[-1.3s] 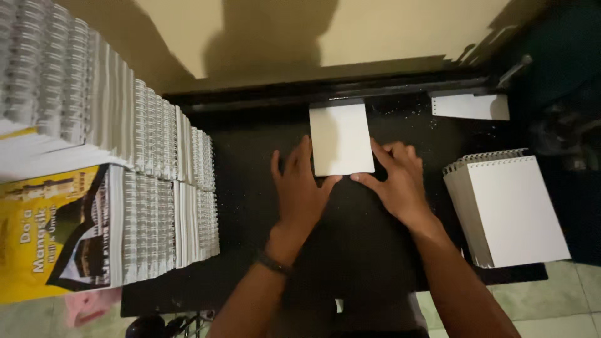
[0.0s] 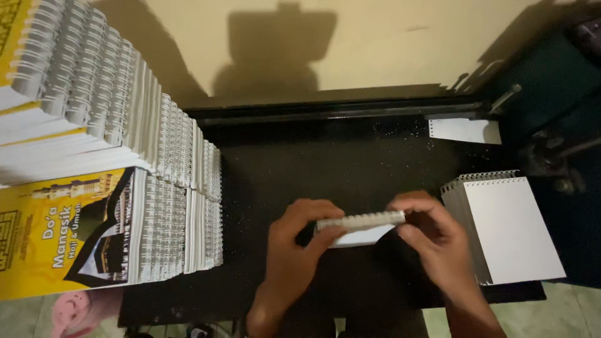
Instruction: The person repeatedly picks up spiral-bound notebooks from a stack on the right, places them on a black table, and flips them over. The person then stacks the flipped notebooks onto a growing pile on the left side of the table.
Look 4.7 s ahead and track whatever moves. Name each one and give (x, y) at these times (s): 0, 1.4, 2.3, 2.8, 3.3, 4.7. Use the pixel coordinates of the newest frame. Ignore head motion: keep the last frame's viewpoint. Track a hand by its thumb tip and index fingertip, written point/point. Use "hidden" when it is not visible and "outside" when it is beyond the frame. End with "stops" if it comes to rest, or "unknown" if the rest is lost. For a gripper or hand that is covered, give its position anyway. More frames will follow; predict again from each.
spiral notebook with yellow cover: (360, 227) (360, 236) (344, 241) (343, 243) (333, 243) (341, 243)
left hand: (341, 225)/(340, 213) (336, 248)/(335, 232) (337, 263)/(335, 239) (337, 274)/(329, 246) (308, 276)/(289, 242) (315, 255)/(310, 242)
right hand: (397, 224)/(397, 202) (399, 241)/(399, 229) (346, 286)/(362, 212) (371, 250)/(400, 194) (384, 236)/(383, 207) (376, 245)/(374, 230)

